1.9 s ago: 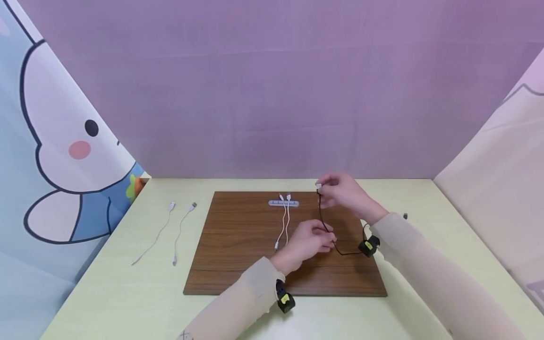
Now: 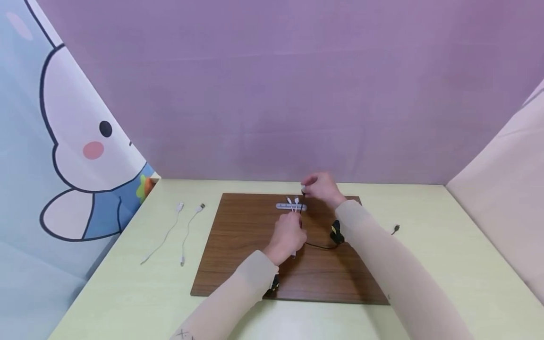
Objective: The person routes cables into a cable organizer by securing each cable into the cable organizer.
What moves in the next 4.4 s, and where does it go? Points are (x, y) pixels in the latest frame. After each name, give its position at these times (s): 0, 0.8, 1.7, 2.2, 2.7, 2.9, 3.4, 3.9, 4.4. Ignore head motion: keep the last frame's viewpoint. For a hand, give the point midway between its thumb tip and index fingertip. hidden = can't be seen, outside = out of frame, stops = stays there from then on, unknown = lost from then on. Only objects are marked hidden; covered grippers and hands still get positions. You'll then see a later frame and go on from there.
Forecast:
left hand: (302, 232) (306, 235) (308, 236) (306, 239) (292, 228) (282, 222) (260, 211) (235, 204) (214, 204)
right hand: (301, 187) (300, 192) (299, 196) (301, 199) (302, 201) (302, 203) (297, 212) (288, 217) (278, 226)

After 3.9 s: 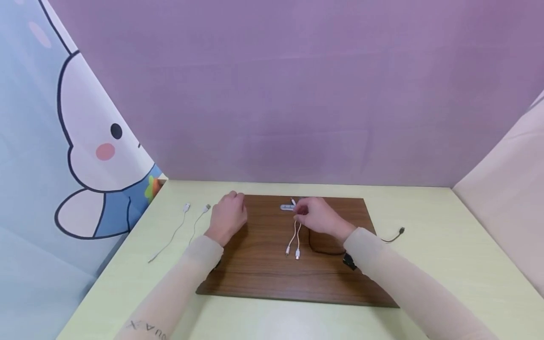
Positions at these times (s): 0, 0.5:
left hand: (240, 204) (220, 204)
right hand: (293, 217) (283, 225)

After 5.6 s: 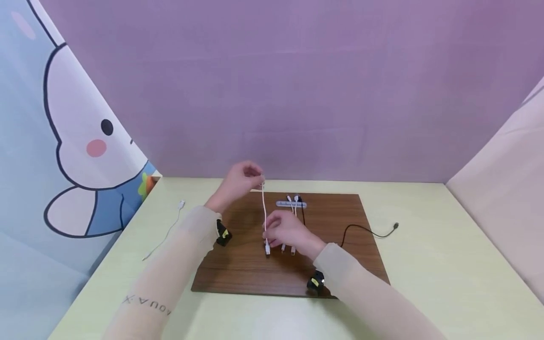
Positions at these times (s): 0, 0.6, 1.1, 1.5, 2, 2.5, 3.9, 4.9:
white USB cable: (265, 216) (277, 218) (280, 219) (283, 218) stops
left hand: (262, 176) (277, 182) (281, 186) (284, 187) (286, 190) (286, 193) (285, 196) (258, 198)
right hand: (262, 231) (275, 237) (277, 239) (280, 240) (284, 242) (283, 241) (283, 242) (278, 248)

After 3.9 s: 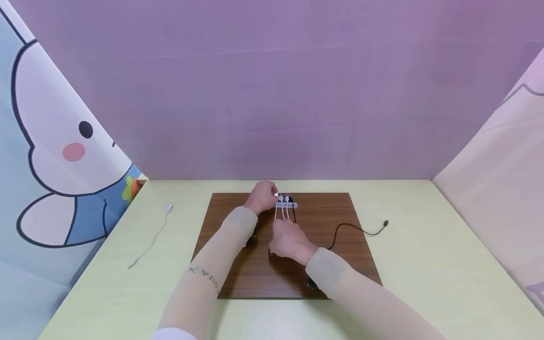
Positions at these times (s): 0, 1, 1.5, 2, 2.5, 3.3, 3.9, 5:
white USB cable: (155, 237) (155, 237) (155, 237) (155, 237) hidden hidden (169, 233) (202, 222)
left hand: (276, 196) (248, 200) (232, 207) (204, 207) (182, 200) (171, 210) (181, 208) (213, 197)

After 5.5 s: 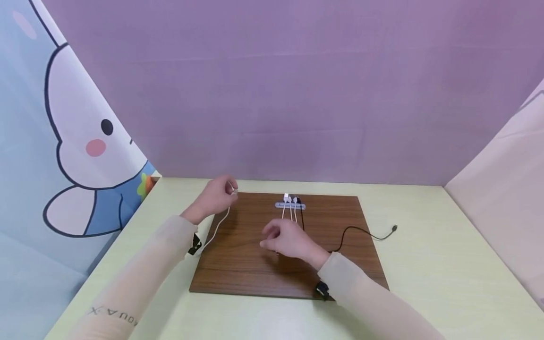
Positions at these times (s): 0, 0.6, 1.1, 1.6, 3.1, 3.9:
white USB cable: (218, 225) (243, 224) (266, 222) (270, 219) (278, 218) (280, 218)
left hand: (233, 192) (252, 193) (266, 193) (268, 186) (279, 189) (281, 195)
right hand: (260, 240) (254, 236) (256, 234) (262, 228) (277, 240) (277, 245)

